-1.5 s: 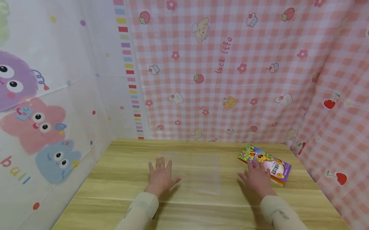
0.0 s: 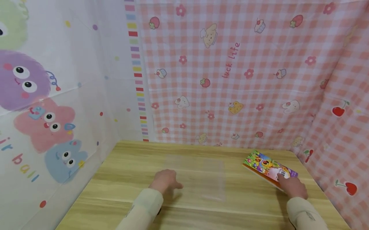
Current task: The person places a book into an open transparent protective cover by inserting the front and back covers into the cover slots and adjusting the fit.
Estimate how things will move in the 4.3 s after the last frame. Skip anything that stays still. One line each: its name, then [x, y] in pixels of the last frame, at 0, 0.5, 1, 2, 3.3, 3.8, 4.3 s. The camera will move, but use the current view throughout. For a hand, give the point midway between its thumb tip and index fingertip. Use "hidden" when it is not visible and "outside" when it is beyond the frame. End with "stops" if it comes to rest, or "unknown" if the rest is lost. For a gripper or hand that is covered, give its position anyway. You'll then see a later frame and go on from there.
colorful children's storybook: [270, 169] [270, 169] [269, 172] [269, 175] hidden [229, 164] [215, 173]
right hand: [280, 175] [278, 180] [280, 180] [279, 184] unknown

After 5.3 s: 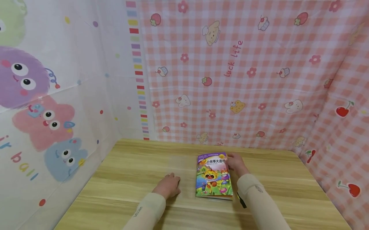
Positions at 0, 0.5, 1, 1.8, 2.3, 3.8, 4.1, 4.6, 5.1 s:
transparent plastic book cover: [195, 177] [195, 177] [195, 177] [195, 177] [195, 177] [193, 178] [192, 177] [191, 177] [187, 175]
left hand: [179, 182] [179, 181] [179, 181] [179, 181] [179, 181] [178, 177] [180, 175] stops
right hand: [224, 157] [223, 157] [224, 158] [223, 162] [223, 162] [212, 150] [208, 148] [199, 152] [193, 160]

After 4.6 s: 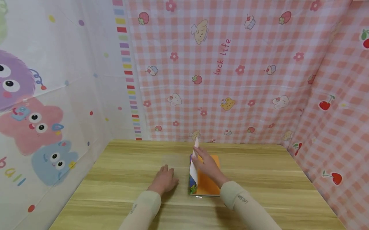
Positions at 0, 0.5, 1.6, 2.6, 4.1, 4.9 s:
transparent plastic book cover: [184, 174] [180, 173] [176, 172] [175, 172] [174, 171] [172, 168]
right hand: [192, 150] [186, 157] [184, 168] [183, 171] stops

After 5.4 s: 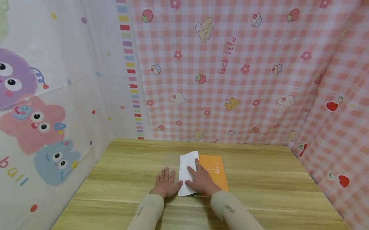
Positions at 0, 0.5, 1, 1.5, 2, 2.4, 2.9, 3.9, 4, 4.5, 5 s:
transparent plastic book cover: [174, 167] [174, 167] [174, 167] [173, 167] [171, 165] [170, 164] [169, 164] [167, 163] [167, 163] hidden hidden
right hand: [186, 171] [186, 172] [186, 172] [185, 172] [184, 170] [185, 169] [186, 170] [186, 173] [185, 173] [187, 178] [183, 180]

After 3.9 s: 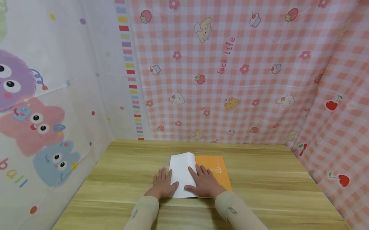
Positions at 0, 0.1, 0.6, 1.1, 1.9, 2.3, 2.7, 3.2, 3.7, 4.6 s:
right hand: [186, 174] [185, 174] [186, 179] [183, 181] [180, 182] [183, 177] [181, 179] [197, 172] [212, 168] [219, 164]

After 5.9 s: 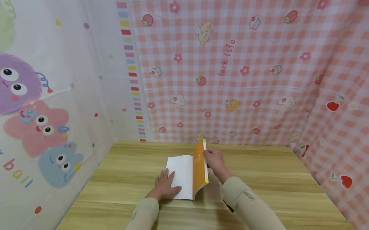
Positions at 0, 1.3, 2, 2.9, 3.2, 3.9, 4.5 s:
colorful children's storybook: [191, 175] [186, 174] [185, 178] [184, 177] [184, 178] [185, 180] hidden
left hand: [177, 176] [179, 156] [170, 164] [192, 165] [194, 169] [197, 174] unknown
right hand: [201, 151] [195, 151] [199, 156] [196, 160] [197, 164] [207, 170] [212, 174]

